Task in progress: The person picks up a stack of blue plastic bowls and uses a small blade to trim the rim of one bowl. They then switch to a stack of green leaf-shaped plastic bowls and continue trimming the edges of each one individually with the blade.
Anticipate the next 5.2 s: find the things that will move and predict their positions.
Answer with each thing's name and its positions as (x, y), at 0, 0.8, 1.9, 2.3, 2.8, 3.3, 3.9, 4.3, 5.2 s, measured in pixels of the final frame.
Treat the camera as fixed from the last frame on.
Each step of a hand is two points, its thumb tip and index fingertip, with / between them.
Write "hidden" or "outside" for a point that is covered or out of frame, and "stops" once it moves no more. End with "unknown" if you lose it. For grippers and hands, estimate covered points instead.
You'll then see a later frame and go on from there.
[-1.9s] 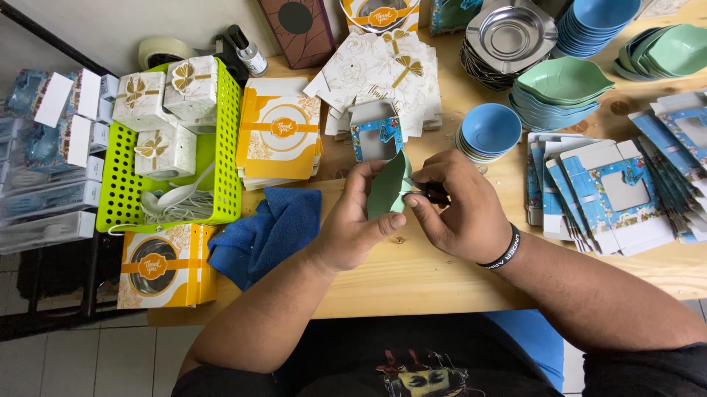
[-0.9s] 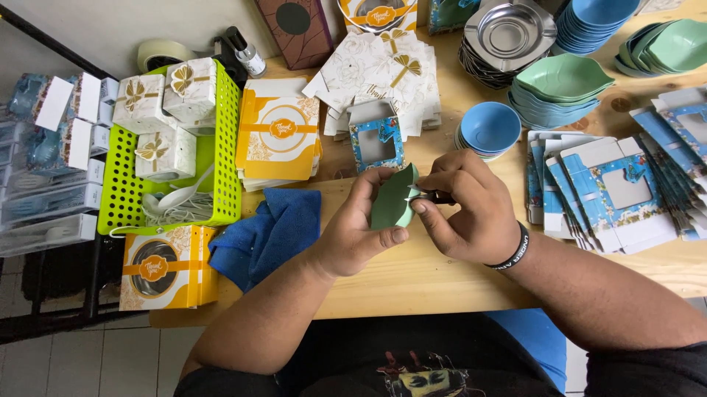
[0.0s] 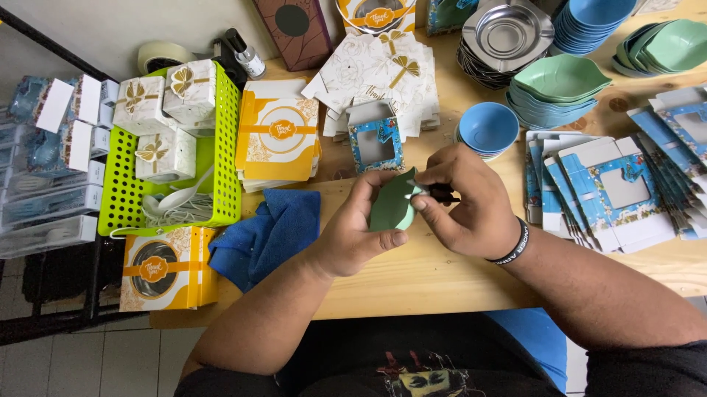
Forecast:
green leaf-shaped plastic bowl: (393, 203) (395, 205) (386, 191) (399, 188) (398, 202) (398, 201) (389, 191) stops
small black-handled blade: (436, 193) (447, 178) (425, 195) (437, 185) (436, 190) (438, 184) (431, 195) (423, 204) (431, 196)
left hand: (410, 240)/(399, 178) (411, 244)/(393, 177) (393, 208)/(376, 162) (394, 234)/(388, 167) (396, 233)/(403, 169) (402, 237)/(396, 173) (402, 226)/(382, 163) (406, 224)/(379, 163) (408, 227)/(382, 165)
right hand: (418, 191)/(421, 178) (429, 176)/(432, 166) (399, 203)/(405, 195) (422, 171)/(432, 191) (419, 176)/(436, 192) (419, 184)/(420, 182) (418, 202)/(411, 186) (408, 212)/(406, 194) (410, 200)/(411, 187)

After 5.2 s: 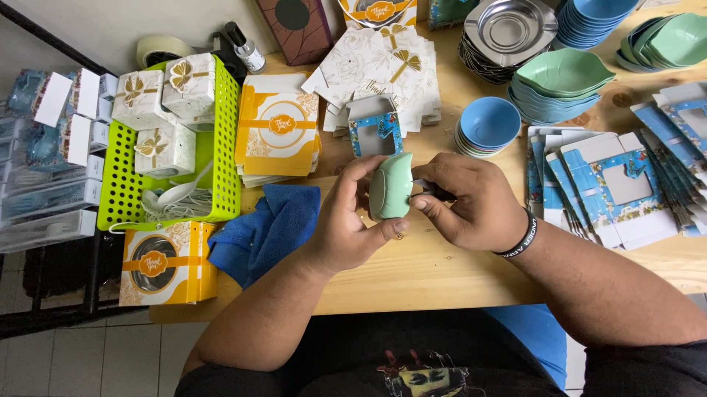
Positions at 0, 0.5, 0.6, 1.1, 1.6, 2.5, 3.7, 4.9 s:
green leaf-shaped plastic bowl: (391, 186) (397, 194) (391, 187) (389, 186) (382, 182) (384, 192) (399, 181) (384, 169)
small black-handled blade: (432, 191) (455, 167) (450, 172) (439, 177) (423, 194) (438, 200) (430, 180) (406, 197)
left hand: (408, 222)/(383, 160) (410, 229)/(387, 164) (407, 225)/(381, 163) (406, 223)/(378, 158) (400, 217)/(374, 157) (392, 214)/(370, 169) (406, 211)/(387, 214) (401, 202)/(387, 205)
right hand: (411, 195)/(412, 182) (437, 163)/(430, 158) (430, 171)/(422, 168) (429, 177)/(412, 174) (410, 196)/(401, 170) (409, 200)/(410, 197) (424, 178)/(413, 134) (406, 201)/(393, 160)

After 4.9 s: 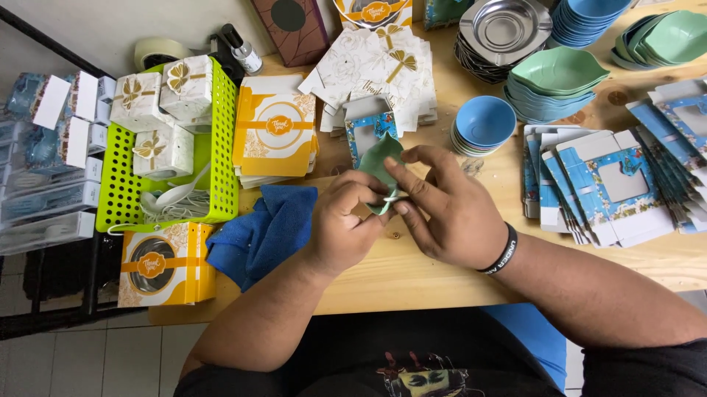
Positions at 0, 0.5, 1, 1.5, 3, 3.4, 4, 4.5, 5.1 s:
green leaf-shaped plastic bowl: (380, 169) (378, 166) (377, 166) (381, 170) (388, 175) (390, 186) (388, 186) (389, 187) (398, 184)
small black-handled blade: (401, 196) (398, 201) (399, 193) (433, 164) (429, 183) (422, 192) (423, 192) (423, 193) (428, 186)
left hand: (397, 201)/(383, 205) (392, 198)/(377, 202) (392, 195)/(378, 201) (395, 201)/(376, 205) (392, 222)/(381, 215) (392, 214)/(399, 182) (394, 214)/(396, 174) stops
right hand: (401, 200)/(388, 159) (399, 203)/(383, 164) (402, 194)/(389, 155) (434, 153)/(416, 124) (410, 178)/(403, 138) (397, 197)/(389, 147) (397, 199)/(389, 147) (395, 200)/(387, 148) (413, 182)/(396, 144)

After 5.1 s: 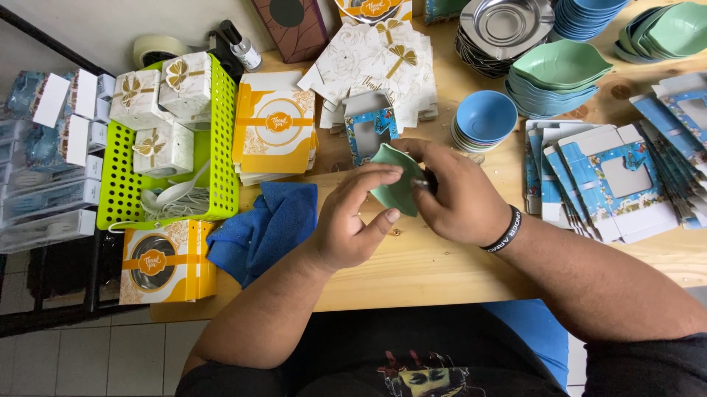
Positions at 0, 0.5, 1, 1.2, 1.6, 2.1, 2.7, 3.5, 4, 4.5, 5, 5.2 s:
green leaf-shaped plastic bowl: (397, 180) (399, 197) (388, 204) (388, 206) (395, 204) (399, 205) (370, 179) (385, 196) (379, 198) (382, 197) (375, 188) (379, 190)
small black-handled blade: (428, 182) (428, 182) (417, 192) (412, 196) (419, 187) (422, 178) (428, 214) (451, 184) (443, 192) (435, 181) (426, 195) (416, 202)
left hand: (396, 207)/(398, 174) (389, 200)/(384, 160) (369, 181)/(370, 179) (362, 181)/(364, 176) (389, 195)/(378, 167) (408, 244)/(399, 161) (378, 209)/(358, 148) (400, 245)/(383, 157) (326, 202)/(394, 158) (352, 218)/(389, 165) (394, 237)/(388, 164) (399, 236)/(390, 162)
right hand: (412, 178)/(394, 140) (411, 181)/(391, 157) (395, 194)/(382, 171) (402, 199)/(390, 182) (408, 194)/(399, 176) (407, 186)/(400, 171) (403, 209)/(385, 199) (422, 175)/(420, 171) (418, 180)/(415, 179) (423, 192)/(411, 154) (410, 203)/(409, 171) (400, 210)/(397, 184)

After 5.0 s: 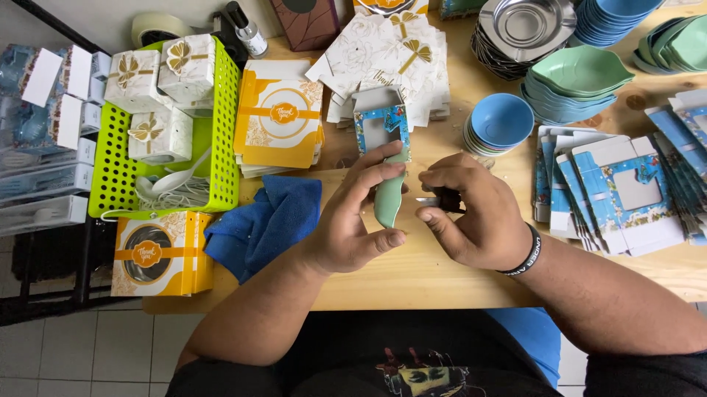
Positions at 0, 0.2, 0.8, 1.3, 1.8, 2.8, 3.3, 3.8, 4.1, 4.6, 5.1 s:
green leaf-shaped plastic bowl: (390, 190) (394, 192) (393, 192) (393, 190) (397, 193) (400, 196) (398, 194) (396, 191) (395, 188) (391, 182) (408, 202)
small black-handled blade: (442, 200) (432, 207) (430, 211) (430, 210) (441, 209) (444, 207) (430, 218) (429, 215) (431, 211) (434, 208) (465, 180)
left hand: (408, 242)/(404, 165) (412, 241)/(406, 164) (415, 242)/(406, 168) (414, 242)/(406, 170) (417, 247)/(410, 172) (420, 252)/(406, 167) (421, 247)/(401, 165) (421, 245)/(403, 164) (420, 238)/(400, 162) (414, 226)/(395, 160) (429, 247)/(415, 181)
right hand: (425, 208)/(425, 174) (414, 214)/(412, 187) (415, 213)/(409, 191) (416, 210)/(409, 194) (421, 213)/(419, 193) (426, 210)/(425, 191) (422, 221)/(417, 204) (420, 216)/(416, 205) (418, 212)/(415, 201) (414, 206)/(414, 192) (449, 172)/(444, 160)

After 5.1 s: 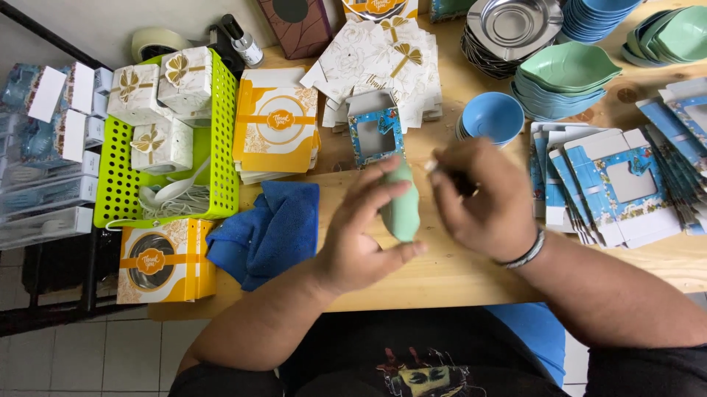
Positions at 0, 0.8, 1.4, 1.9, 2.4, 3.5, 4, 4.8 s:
green leaf-shaped plastic bowl: (400, 201) (391, 220) (383, 213) (385, 233) (387, 239) (390, 249) (387, 251) (384, 249)
small black-handled blade: (454, 178) (436, 205) (438, 189) (428, 204) (429, 208) (428, 216) stops
left hand: (422, 244)/(405, 180) (345, 194)/(420, 209) (379, 198)/(388, 176) (386, 205)/(400, 198) (395, 216)/(405, 209) (398, 228)/(403, 225) (398, 228)/(402, 230) (396, 223)/(402, 224)
right hand: (438, 170)/(433, 158) (409, 212)/(413, 190) (425, 200)/(400, 174) (414, 213)/(405, 198) (411, 221)/(412, 210) (414, 228)/(414, 217) (409, 238)/(412, 225) (409, 236)/(412, 222)

